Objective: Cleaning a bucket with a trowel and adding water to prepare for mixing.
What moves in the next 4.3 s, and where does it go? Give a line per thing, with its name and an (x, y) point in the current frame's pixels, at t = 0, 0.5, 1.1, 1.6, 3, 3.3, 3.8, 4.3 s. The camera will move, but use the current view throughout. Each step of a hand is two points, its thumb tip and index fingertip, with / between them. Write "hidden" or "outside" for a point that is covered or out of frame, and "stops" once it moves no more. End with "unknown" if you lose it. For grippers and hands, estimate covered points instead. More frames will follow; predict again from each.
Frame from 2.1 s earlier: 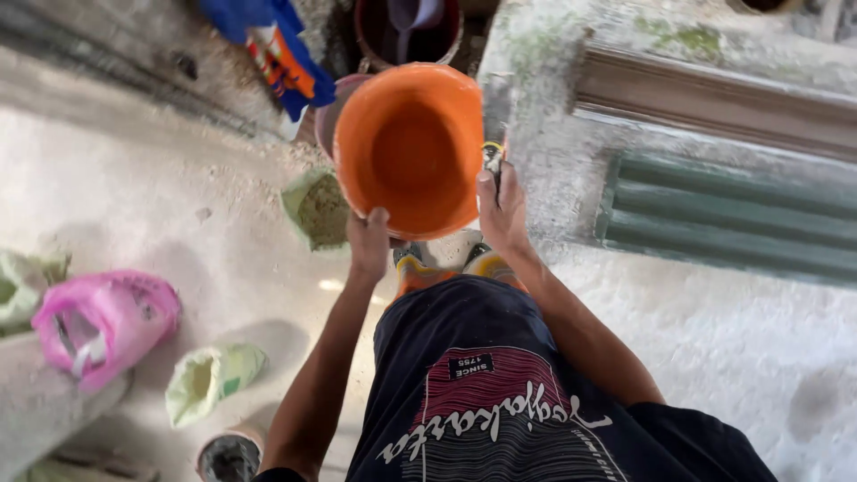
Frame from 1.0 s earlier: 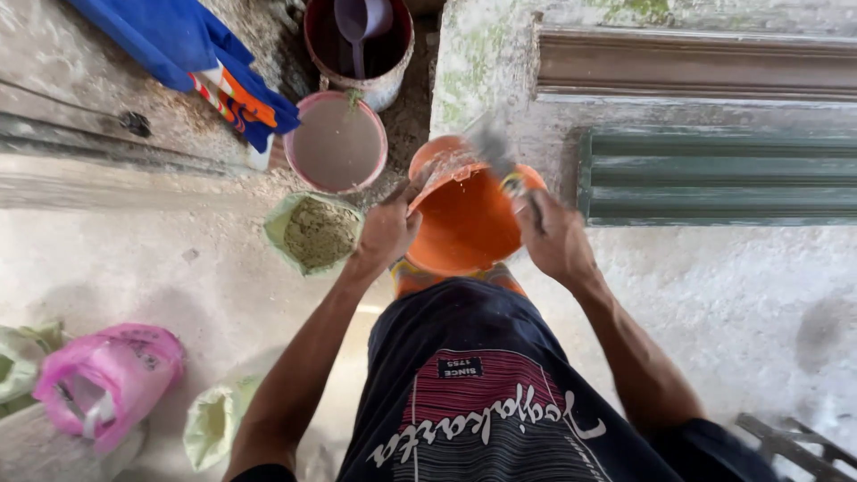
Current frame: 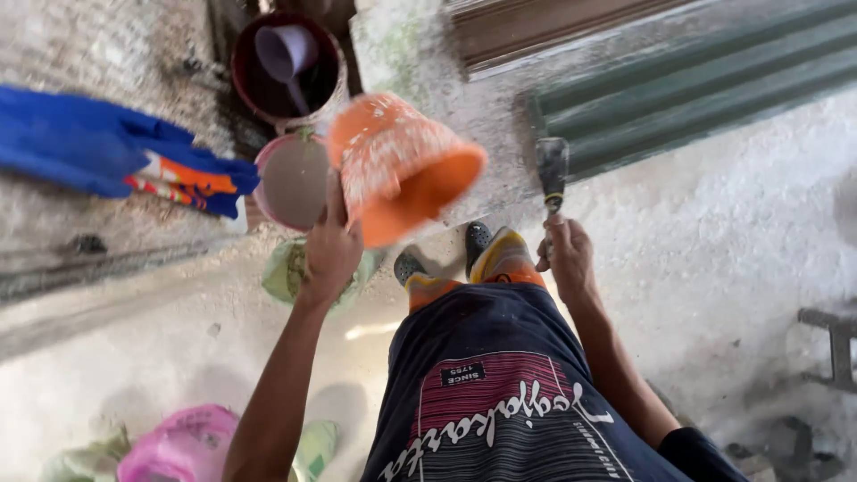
orange plastic bucket: (399, 166) (438, 83) (503, 62) (523, 34) (499, 70) (496, 155) (507, 144) (517, 140)
metal scraper trowel: (553, 179) (641, 59) outside outside outside hidden hidden hidden
wide paintbrush with red-tipped handle: hidden hidden outside outside (569, 79) (482, 157) (506, 115) (510, 112)
left hand: (351, 214)/(337, 172) (416, 151)/(390, 109) (535, 104)/(534, 110) (568, 61)/(543, 74) (473, 139)/(461, 153) (459, 168)/(447, 131) (456, 146)/(446, 142) (470, 143)/(455, 141)
right hand: (559, 214)/(548, 228) (668, 64)/(647, 91) outside outside (566, 93)/(558, 81) (474, 177)/(459, 165) (495, 106)/(503, 119) (505, 125)/(498, 131)

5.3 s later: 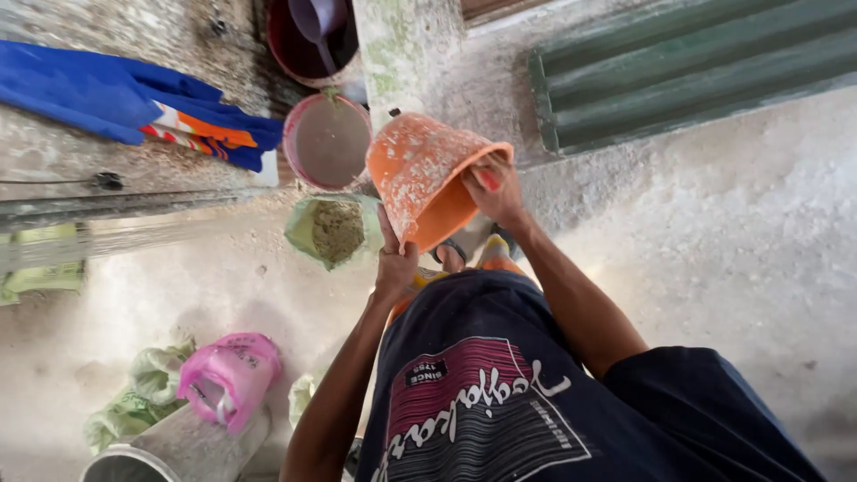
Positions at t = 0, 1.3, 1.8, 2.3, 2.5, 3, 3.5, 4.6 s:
orange plastic bucket: (431, 177) (427, 168) (432, 172) (450, 164) (444, 164) (434, 174) (439, 157) (436, 180)
wide paintbrush with red-tipped handle: (483, 174) (463, 164) (484, 179) (519, 184) (493, 189) (471, 174) (507, 151) (478, 176)
left hand: (415, 240)/(385, 202) (413, 229)/(382, 180) (412, 236)/(382, 198) (429, 223)/(394, 186) (432, 223)/(384, 196) (418, 233)/(385, 201) (421, 229)/(389, 197) (428, 242)/(392, 205)
right hand: (464, 176)/(468, 172) (447, 172)/(450, 168) (470, 195)/(479, 196) (510, 189)/(508, 185) (492, 196)/(484, 185) (464, 168)/(462, 170) (485, 159)/(510, 144) (473, 172)/(467, 171)

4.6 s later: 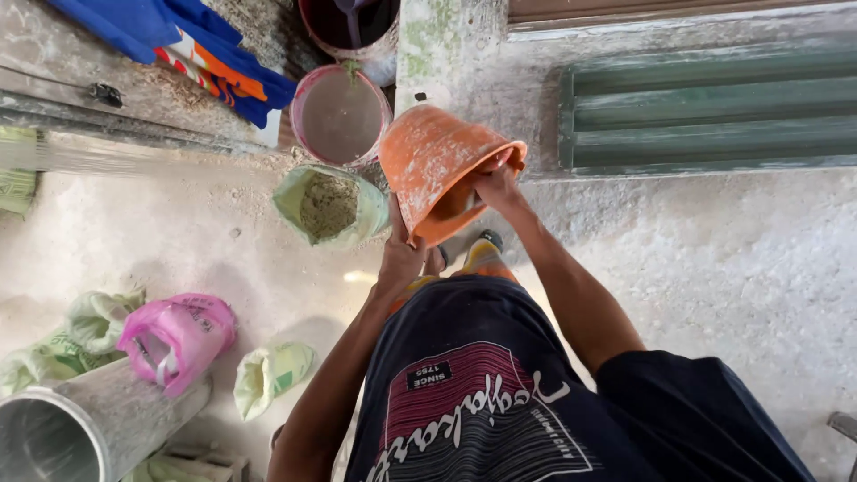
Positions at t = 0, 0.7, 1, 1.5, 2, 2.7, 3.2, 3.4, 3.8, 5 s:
orange plastic bucket: (445, 170) (449, 157) (442, 158) (443, 164) (455, 175) (428, 162) (434, 170) (428, 171) (423, 132) (418, 61)
wide paintbrush with red-tipped handle: (485, 174) (474, 228) (508, 196) (476, 186) (507, 197) (474, 207) (479, 186) (499, 201) (499, 184) outside
left hand: (423, 232)/(394, 186) (418, 223)/(390, 179) (429, 235)/(385, 189) (422, 232)/(389, 181) (420, 234)/(396, 190) (416, 214)/(370, 186) (417, 225)/(381, 200) (409, 223)/(375, 201) (386, 174)/(359, 159) (391, 120)/(396, 105)
right hand: (480, 169)/(474, 166) (487, 220)/(480, 216) (497, 203)/(498, 196) (463, 172)/(459, 178) (478, 192)/(497, 187) (467, 204)/(467, 197) (474, 188)/(471, 185) (476, 184)/(478, 172) (501, 184)/(504, 175) outside

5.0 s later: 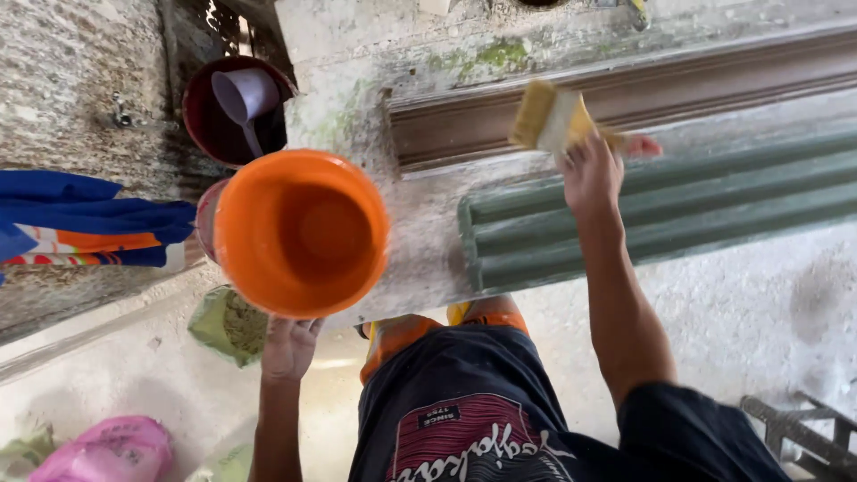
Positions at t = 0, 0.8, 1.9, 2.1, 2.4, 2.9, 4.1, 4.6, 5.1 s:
orange plastic bucket: (301, 234) (305, 255) (340, 258) (308, 291) (249, 355) (246, 335) (258, 290) (280, 263) (274, 243)
wide paintbrush with red-tipped handle: (569, 125) outside (42, 436) (42, 436) (42, 436) hidden hidden hidden hidden
purple plastic water dipper: (245, 96) (245, 96) (245, 96) (245, 96) (245, 96) (245, 96) (249, 164) (248, 176) (210, 187)
left hand: (281, 308)/(285, 292) (342, 360)/(339, 354) (229, 346)/(237, 317) (198, 386)/(213, 366) (151, 435)/(177, 409) (209, 382)/(223, 369) (235, 320)/(246, 314) (265, 294)/(263, 295) (263, 278)/(249, 282)
right hand: (590, 131)/(592, 140) outside (397, 241)/(410, 238) (354, 270)/(366, 259) (251, 339)/(268, 334) (208, 236)/(225, 239) (279, 170)/(291, 165) (274, 174)/(296, 173) (240, 185)/(260, 179)

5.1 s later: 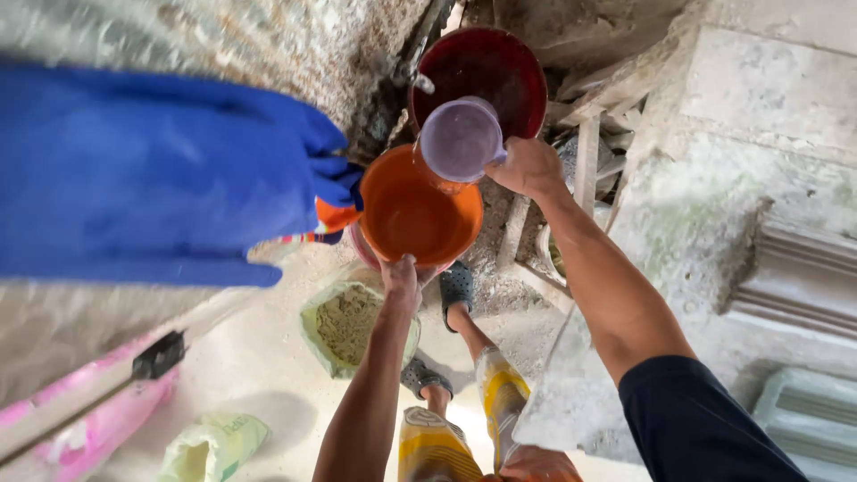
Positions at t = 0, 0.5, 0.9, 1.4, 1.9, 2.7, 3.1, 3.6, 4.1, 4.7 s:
orange plastic bucket: (419, 210) (402, 244) (388, 284) (386, 272) (377, 287) (381, 284) (390, 269) stops
purple plastic water dipper: (461, 139) (437, 231) (409, 271) (411, 239) (463, 97) (447, 139) (425, 257) (419, 266) (410, 247) (413, 192)
left hand: (410, 257)/(379, 245) (392, 290)/(376, 270) (376, 326)/(366, 312) (374, 324)/(366, 312) (362, 336)/(357, 318) (370, 331)/(362, 317) (377, 319)/(365, 305) (376, 316)/(367, 302) (372, 315)/(365, 305) (369, 320)/(362, 309)
right hand: (494, 160)/(512, 163) (478, 228)/(497, 214) (453, 272)/(462, 268) (433, 262)/(444, 255) (489, 138)/(495, 123) (480, 165)/(478, 171) (471, 256)/(487, 243) (460, 284)/(473, 268) (452, 280)/(459, 260) (459, 240)/(466, 227)

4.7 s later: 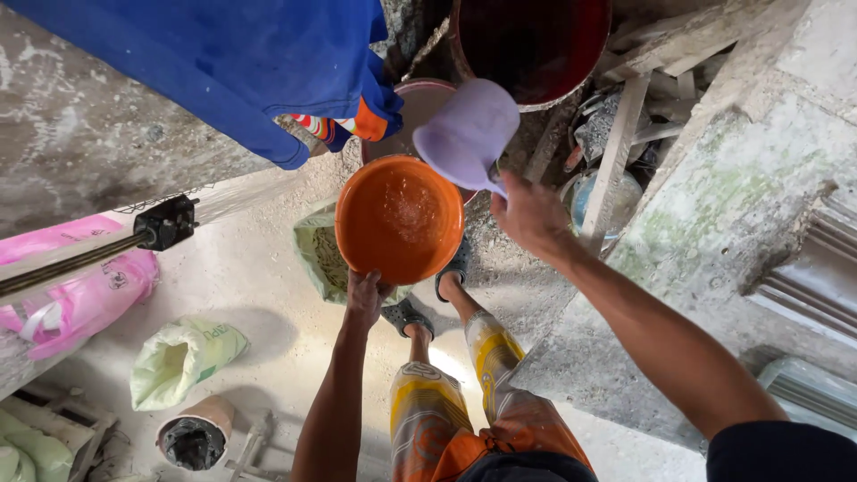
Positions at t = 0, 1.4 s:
purple plastic water dipper: (467, 134) (498, 13)
left hand: (377, 270)/(370, 258) (381, 278)/(382, 284)
right hand: (495, 198)/(504, 186) (428, 183)/(443, 183)

